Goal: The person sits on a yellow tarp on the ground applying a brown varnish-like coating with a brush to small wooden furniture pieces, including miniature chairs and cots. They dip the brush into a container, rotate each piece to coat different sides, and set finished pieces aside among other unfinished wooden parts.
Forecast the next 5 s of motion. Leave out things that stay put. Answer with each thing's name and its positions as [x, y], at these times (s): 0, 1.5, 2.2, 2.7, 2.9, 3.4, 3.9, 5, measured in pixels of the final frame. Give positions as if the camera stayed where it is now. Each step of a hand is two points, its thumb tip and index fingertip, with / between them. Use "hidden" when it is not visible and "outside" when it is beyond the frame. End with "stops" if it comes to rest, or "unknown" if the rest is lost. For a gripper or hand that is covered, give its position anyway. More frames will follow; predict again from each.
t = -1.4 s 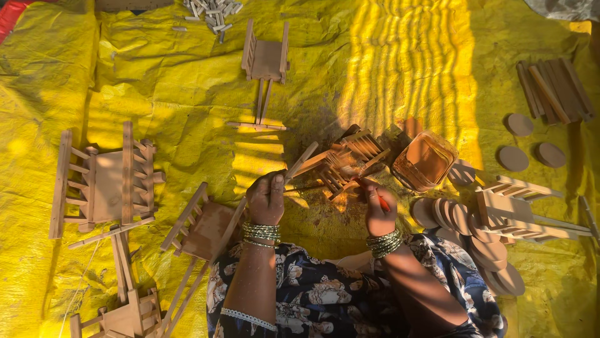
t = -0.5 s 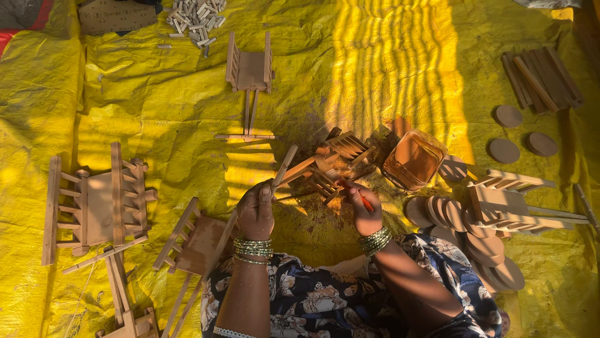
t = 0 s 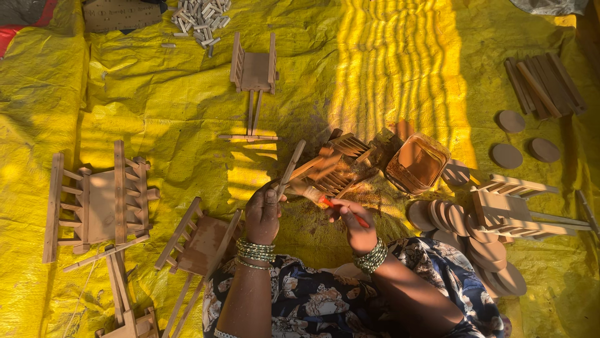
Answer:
brown varnished wooden toy cart: [334, 168] [299, 153] [316, 160] [313, 158] [315, 161] [314, 167] [308, 167] [287, 172]
red-handled paintbrush: [330, 203] [346, 203] [367, 222] [348, 228] [390, 225] [379, 226] [385, 230] [357, 219]
left hand: [271, 191]/[280, 184] [263, 181]/[242, 173] [306, 180]/[313, 171] [307, 179]/[312, 163] [310, 183]/[313, 166] [316, 189]/[320, 181] [282, 185]/[289, 186] [319, 210]/[319, 200]
right hand: [345, 210]/[336, 202] [371, 209]/[359, 203] [373, 233]/[371, 228] [360, 244]/[356, 229] [396, 238]/[392, 222] [383, 242]/[379, 229] [395, 246]/[391, 232] [375, 235]/[369, 226]

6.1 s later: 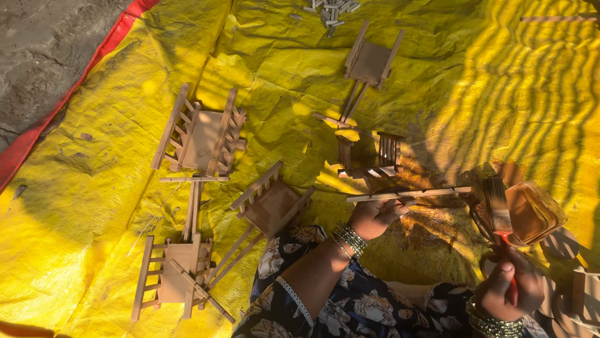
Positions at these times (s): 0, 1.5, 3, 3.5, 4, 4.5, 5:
brown varnished wooden toy cart: [371, 164] [379, 164] [387, 170] [384, 168] [383, 166] stops
red-handled paintbrush: [503, 237] [438, 247] [525, 212] [464, 219] [450, 230] [453, 235] [438, 243]
left hand: [406, 210]/[401, 210] [371, 212]/[383, 194] [392, 218]/[410, 208] [390, 209]/[407, 200] [392, 201]/[407, 193] [396, 200]/[402, 197] [390, 197]/[402, 188]
right hand: [503, 261]/[498, 245] [454, 273]/[454, 259] [524, 222]/[515, 215] [460, 223]/[455, 220] [457, 244]/[452, 236] [461, 258]/[453, 249] [452, 266]/[446, 256]

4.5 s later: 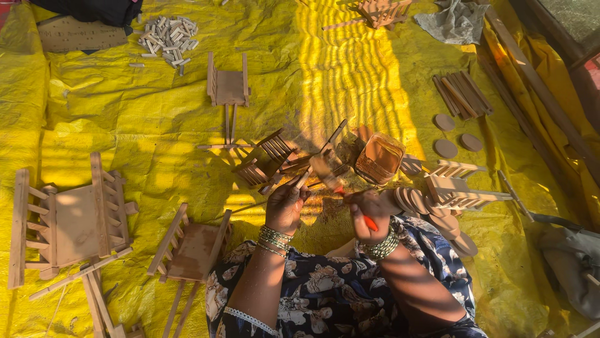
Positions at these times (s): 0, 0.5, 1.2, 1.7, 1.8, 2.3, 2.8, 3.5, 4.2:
brown varnished wooden toy cart: [271, 163] [271, 163] [278, 164] [291, 177] [292, 181] [283, 190] [280, 180] [276, 181] [163, 117]
red-handled paintbrush: [341, 192] [336, 203] [353, 185] [344, 187] [365, 181] [394, 176] [400, 175] [406, 166] [352, 187]
left hand: [294, 189]/[298, 185] [289, 189]/[295, 177] [305, 196]/[303, 187] [317, 217]/[319, 191] [310, 216]/[311, 192] [320, 230]/[332, 214] [312, 203]/[322, 187] [300, 199]/[304, 196] [258, 165]/[239, 148]
right hand: [353, 205]/[346, 202] [352, 215]/[345, 209] [367, 194]/[360, 191] [362, 195]/[354, 192] [385, 189]/[374, 188] [411, 173]/[404, 173] [407, 172]/[407, 173] [419, 161]/[416, 164] [378, 192]/[371, 191]

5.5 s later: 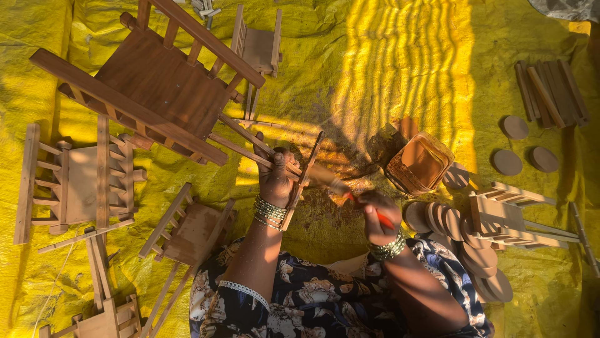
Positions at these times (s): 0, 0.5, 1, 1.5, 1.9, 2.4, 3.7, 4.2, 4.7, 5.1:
brown varnished wooden toy cart: [169, 92] [181, 87] [201, 82] [168, 101] [171, 96] [175, 93] [221, 78] [217, 79] [212, 82] [207, 85]
red-handled paintbrush: [349, 195] [372, 181] [376, 179] [345, 201] [337, 218] [337, 213] [342, 215] [349, 220] [322, 242] [334, 226]
left hand: [279, 156]/[261, 133] [290, 160]/[273, 135] [299, 163]/[282, 137] [273, 149]/[253, 130] [274, 149]/[255, 129] [277, 146]/[255, 130] [294, 153]/[277, 135] [293, 155]/[276, 138] [287, 152]/[281, 144] [284, 150]/[283, 151]
right hand: [369, 206]/[361, 202] [383, 193]/[377, 186] [388, 190]/[381, 187] [363, 212]/[355, 207] [349, 229]/[344, 223] [350, 222]/[346, 218] [362, 231]/[352, 220] [364, 235]/[356, 225] [338, 253]/[331, 246] [347, 238]/[341, 229]

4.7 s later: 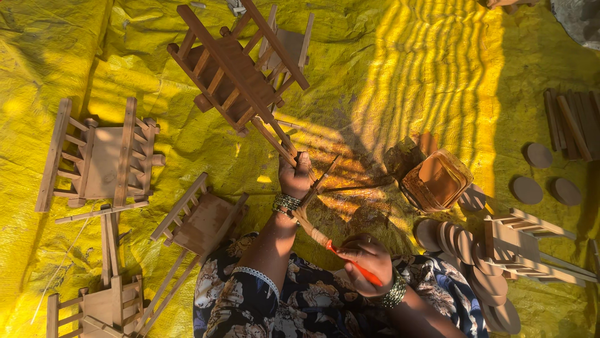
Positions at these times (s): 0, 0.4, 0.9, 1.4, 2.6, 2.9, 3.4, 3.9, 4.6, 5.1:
brown varnished wooden toy cart: [240, 77] [234, 79] [243, 75] [295, 78] [298, 89] [291, 88] [289, 88] [289, 76] [270, 72] [279, 73]
red-handled paintbrush: [332, 247] [345, 233] [357, 237] [347, 233] [373, 202] [349, 205] [456, 190] [453, 188] [464, 205] [458, 202]
left hand: [304, 153]/[299, 145] [301, 151]/[301, 152] [299, 153]/[294, 151] [296, 154]/[278, 138] [319, 164]/[304, 160] [320, 165]/[309, 165] [319, 165]/[304, 166] [318, 159]/[304, 158] stops
right hand: [347, 260]/[341, 252] [357, 246]/[351, 237] [368, 250]/[362, 240] [368, 249]/[358, 236] [374, 209]/[376, 208] [357, 224]/[356, 213] [461, 184]/[457, 182] [454, 181]/[454, 183] [498, 199]/[483, 198] [476, 191]/[466, 196]

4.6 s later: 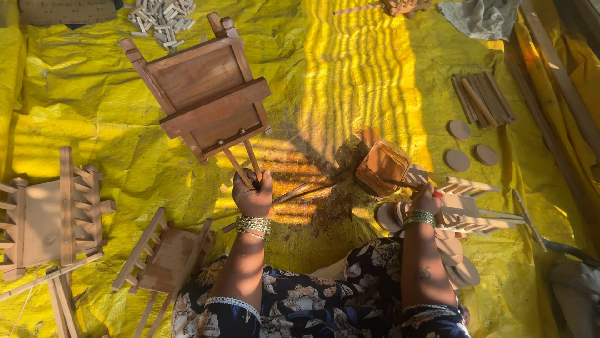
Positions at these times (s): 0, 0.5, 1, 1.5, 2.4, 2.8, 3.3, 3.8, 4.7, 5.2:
brown varnished wooden toy cart: [208, 99] [218, 98] [225, 97] [203, 108] [247, 139] [239, 137] [182, 116] [170, 110] [155, 111] [174, 110]
red-handled paintbrush: [411, 186] [405, 184] [400, 164] [325, 206] [325, 202] [333, 192] [326, 201] [319, 209] [349, 191] [325, 211]
left hand: [267, 173]/[253, 177] [269, 170]/[256, 174] [268, 168]/[254, 175] [258, 174]/[244, 181] [280, 188]/[270, 182] [279, 188]/[267, 189] [265, 179]/[255, 188] [255, 178]/[243, 184] [247, 174]/[236, 181] [260, 178]/[247, 184]
right hand: [435, 174]/[424, 176] [417, 171]/[410, 178] [421, 179]/[407, 170] [341, 214]/[332, 211] [328, 209]/[324, 205] [336, 204]/[331, 203] [337, 212]/[330, 207] [338, 215]/[334, 214] [356, 201]/[350, 199] [342, 216]/[336, 214]

